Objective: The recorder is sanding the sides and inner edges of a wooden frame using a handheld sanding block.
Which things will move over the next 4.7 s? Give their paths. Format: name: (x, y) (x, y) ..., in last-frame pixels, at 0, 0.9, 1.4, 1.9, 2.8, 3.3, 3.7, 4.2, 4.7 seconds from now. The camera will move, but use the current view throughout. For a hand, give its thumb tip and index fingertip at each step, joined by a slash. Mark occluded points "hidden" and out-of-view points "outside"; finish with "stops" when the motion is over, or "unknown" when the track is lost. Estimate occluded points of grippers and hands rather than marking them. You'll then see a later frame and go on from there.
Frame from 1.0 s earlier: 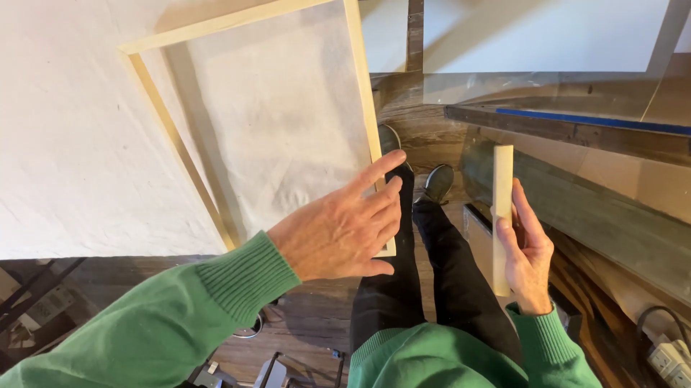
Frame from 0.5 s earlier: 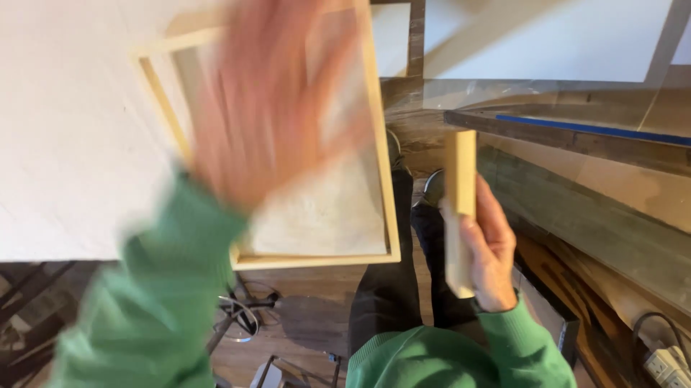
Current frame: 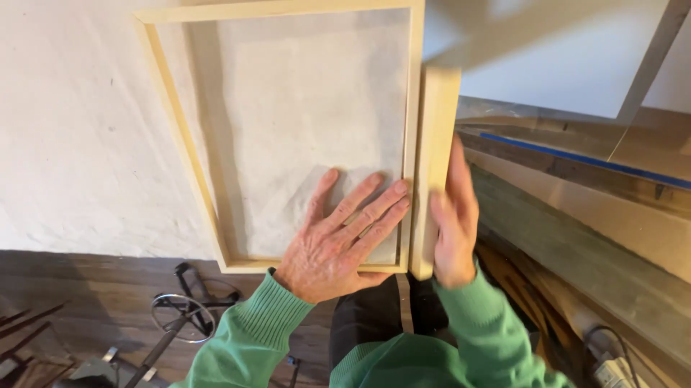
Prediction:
rectangular wooden frame: (297, 135) (293, 142) (303, 130) (300, 135) (300, 134) (289, 133) (288, 136) (292, 136) (292, 148)
long wooden sanding block: (434, 172) (444, 121) (456, 58) (436, 159) (442, 47) (426, 123) (425, 150) (426, 157) (404, 239)
left hand: (385, 272)/(407, 201) (394, 272)/(405, 188) (394, 278)/(415, 189) (396, 266)/(407, 183) (384, 275)/(405, 186) (384, 263)/(396, 183) (381, 269)/(395, 181) (385, 262)/(396, 181) (387, 265)/(394, 172)
right hand: (432, 199)/(451, 143) (439, 142)/(468, 85) (472, 39)/outside (434, 178)/(457, 126) (455, 26)/outside (411, 150)/(443, 88) (395, 190)/(412, 135) (421, 180)/(446, 127) (390, 268)/(409, 232)

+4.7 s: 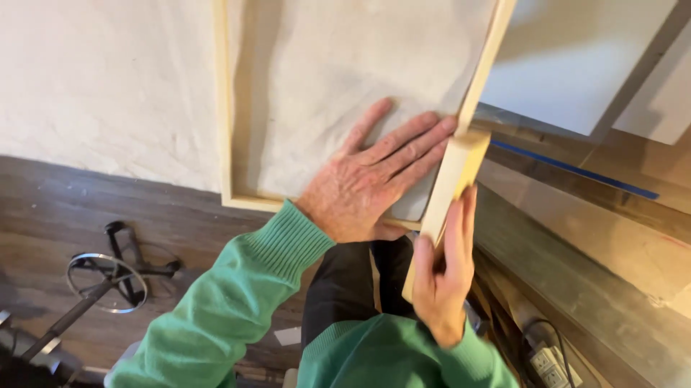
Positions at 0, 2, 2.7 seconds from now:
rectangular wooden frame: (351, 86) (439, 60) (439, 60)
long wooden sanding block: (445, 210) (502, 280) (550, 293)
right hand: (422, 241)/(454, 202) (487, 297)/(510, 272) (535, 305)/(563, 273)

